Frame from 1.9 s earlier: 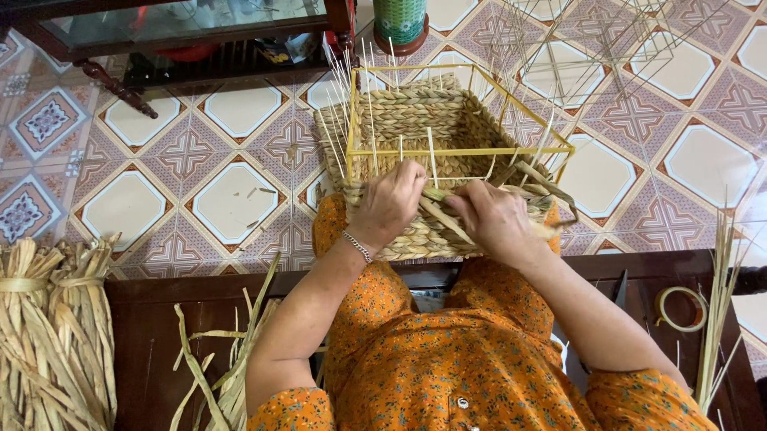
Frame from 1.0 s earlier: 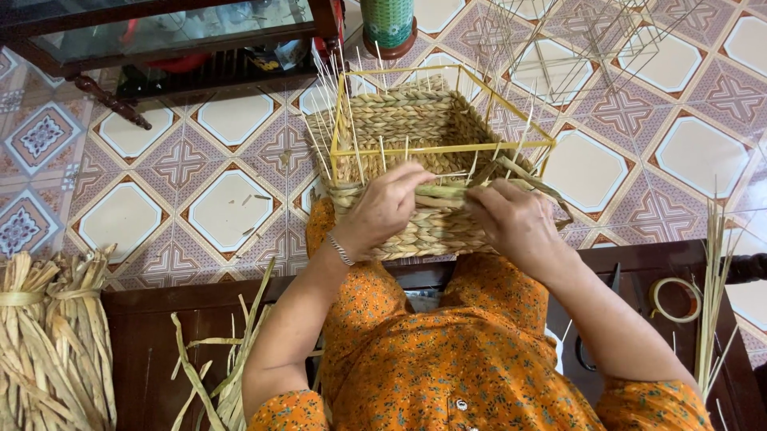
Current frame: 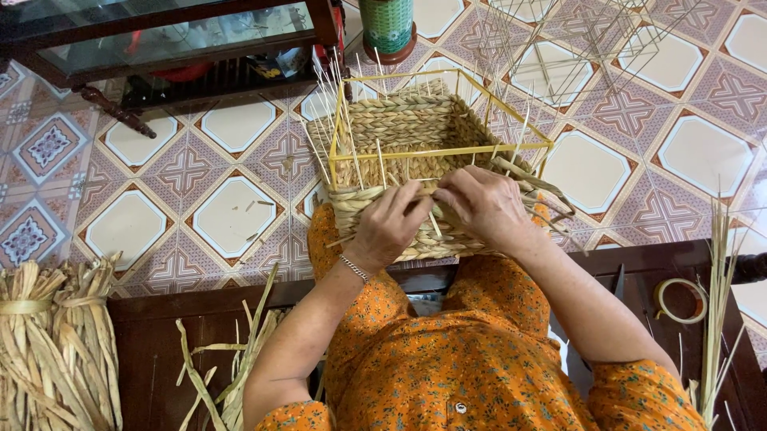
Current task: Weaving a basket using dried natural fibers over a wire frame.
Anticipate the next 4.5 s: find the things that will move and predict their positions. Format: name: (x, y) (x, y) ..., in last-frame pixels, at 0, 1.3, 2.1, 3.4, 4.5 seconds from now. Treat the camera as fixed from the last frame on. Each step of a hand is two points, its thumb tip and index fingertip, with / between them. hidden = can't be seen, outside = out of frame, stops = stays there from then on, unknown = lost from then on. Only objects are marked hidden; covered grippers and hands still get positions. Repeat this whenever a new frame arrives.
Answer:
left hand: (424, 201)/(424, 194) (414, 185)/(417, 180) (417, 229)/(423, 218) (385, 178)/(371, 166) (450, 200)/(419, 195)
right hand: (437, 195)/(449, 187) (572, 286)/(588, 286) (438, 224)/(432, 201) (434, 239)/(435, 219) (423, 232)/(427, 224)

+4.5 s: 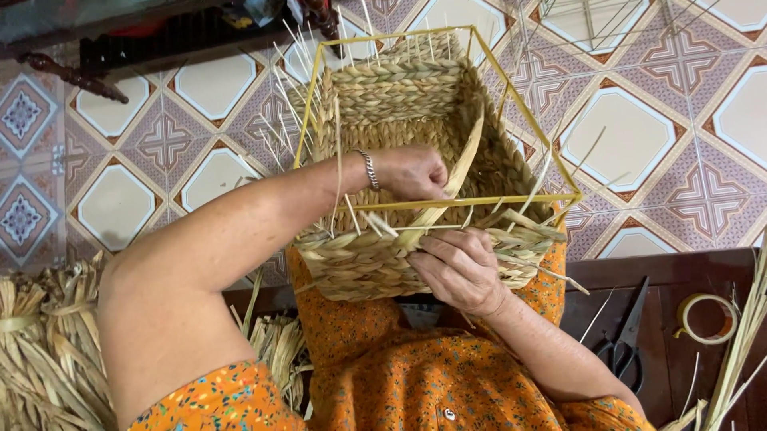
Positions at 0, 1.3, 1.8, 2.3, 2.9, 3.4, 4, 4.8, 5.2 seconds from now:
woven basket on yellow wire frame: (419, 174) (414, 184) (411, 177) (403, 181) (409, 173) (408, 165) (411, 160) stops
left hand: (450, 204)/(415, 198) (448, 231)/(467, 223) (211, 157)/(213, 151) (411, 224)/(413, 202) (423, 200)/(435, 183) (416, 182)/(428, 169) (350, 191)/(370, 194) (455, 177)/(446, 173) (445, 179)/(452, 176)
right hand: (415, 257)/(417, 255) (472, 250)/(475, 232) (482, 243)/(480, 239) (461, 222)/(460, 215) (477, 189)/(496, 173) (494, 221)/(474, 215) (612, 238)/(651, 243) (445, 231)/(468, 209) (462, 218)/(465, 215)

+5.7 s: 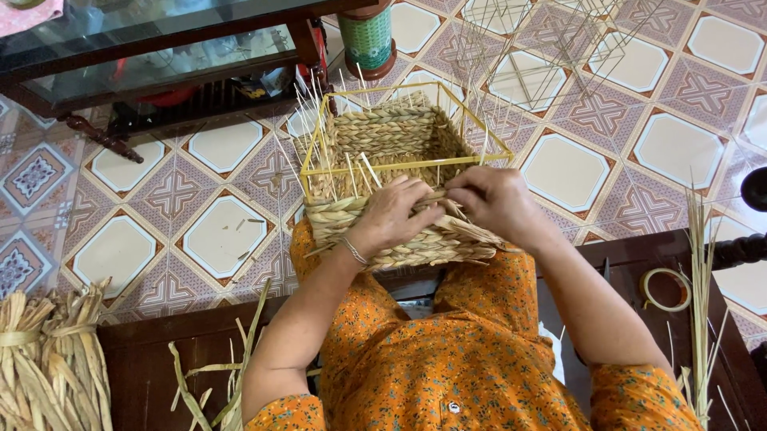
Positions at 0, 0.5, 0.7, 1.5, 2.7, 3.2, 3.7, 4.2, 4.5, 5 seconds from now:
left hand: (437, 215)/(421, 210) (422, 199)/(417, 209) (423, 183)/(424, 181) (443, 213)/(462, 186) (441, 181)/(455, 154) (449, 193)/(466, 185) (460, 202)/(465, 185) (459, 197)/(449, 202) (459, 181)/(453, 185) (453, 201)/(464, 178)
right hand: (447, 192)/(449, 190) (446, 201)/(468, 202) (450, 204)/(464, 207) (467, 195)/(483, 190) (476, 203)/(490, 200) (487, 210)/(483, 197) (493, 188)/(494, 188) (473, 195)/(497, 198) (485, 207)/(488, 220) (487, 230)/(494, 223)

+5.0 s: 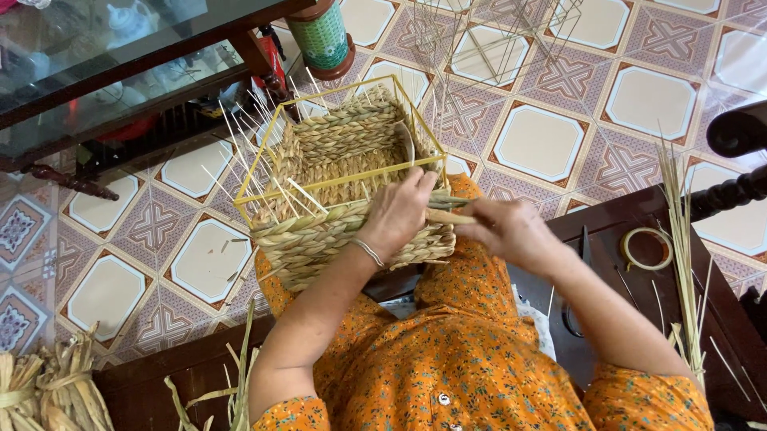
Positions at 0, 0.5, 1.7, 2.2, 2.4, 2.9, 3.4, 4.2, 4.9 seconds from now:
left hand: (423, 200)/(430, 175) (447, 212)/(426, 208) (424, 184)/(414, 158) (446, 202)/(439, 184) (440, 198)/(436, 188) (434, 189)/(432, 184) (433, 204)/(440, 183) (276, 384)/(265, 378) (322, 292)/(316, 280)
right hand: (458, 228)/(465, 219) (463, 170)/(465, 170) (446, 220)/(445, 195) (455, 189)/(454, 186) (452, 192)/(457, 175) (452, 179)/(448, 173) (455, 172)/(458, 167) (485, 167)/(477, 165) (461, 218)/(458, 211)

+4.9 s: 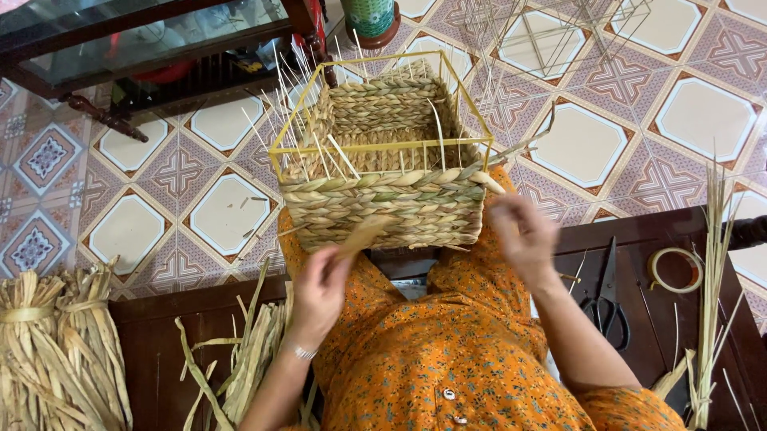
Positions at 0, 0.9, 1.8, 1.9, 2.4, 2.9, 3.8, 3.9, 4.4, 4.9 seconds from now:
woven basket on yellow wire frame: (383, 158) (372, 167) (377, 163) (377, 162) (385, 167) (347, 170) (286, 189) (285, 188) (375, 166) (412, 152)
long flat dried fiber strand: (360, 237) (640, 144) (512, 168) (521, 175) (516, 191) (524, 166) (259, 224) (258, 228) (307, 250) (339, 228)
left hand: (347, 262)/(343, 250) (457, 175)/(458, 175) (449, 189)/(451, 196) (451, 187)/(455, 182) (481, 183)/(477, 196) (437, 144)/(426, 159) (136, 202)/(142, 208) (125, 202)/(131, 205) (235, 208)/(241, 205) (272, 182)/(258, 170)
right hand: (496, 209)/(494, 201) (586, 137)/(594, 134) (497, 185)/(500, 173) (501, 202)/(507, 182) (505, 169)/(502, 170) (518, 164)/(513, 168) (390, 148)/(402, 127) (395, 148)/(405, 126) (472, 146)/(489, 117) (502, 153)/(536, 115)

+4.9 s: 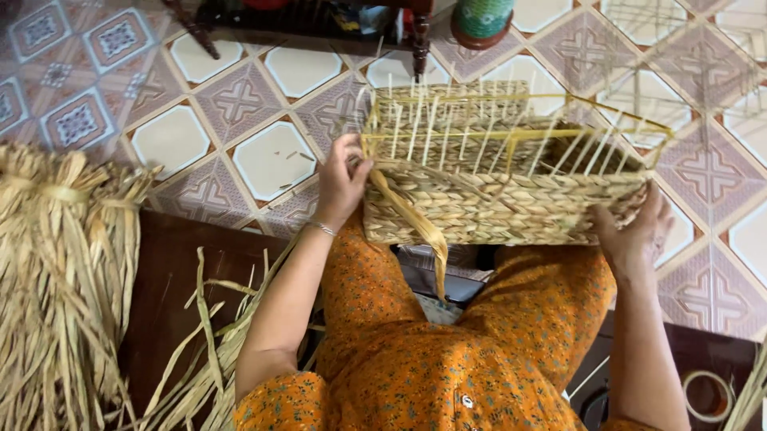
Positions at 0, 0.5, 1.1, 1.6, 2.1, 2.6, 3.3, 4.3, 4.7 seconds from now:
long flat dried fiber strand: (416, 223) (406, 240) (382, 245) (374, 246) (372, 247) (380, 244) (401, 243) (396, 233) (480, 186)
left hand: (371, 156)/(363, 141) (384, 167)/(381, 173) (400, 192)/(385, 189) (393, 188)/(383, 190) (385, 182)/(382, 184) (393, 173)/(379, 179) (394, 169)/(406, 173) (386, 181)/(408, 174) (391, 199)/(409, 180)
right hand: (597, 212)/(650, 188) (415, 181)/(419, 165) (418, 156)/(415, 158) (413, 160)/(429, 160) (416, 165)/(432, 176) (413, 179)/(437, 186) (401, 225)/(412, 219) (395, 224)/(393, 197) (421, 177)/(415, 166)

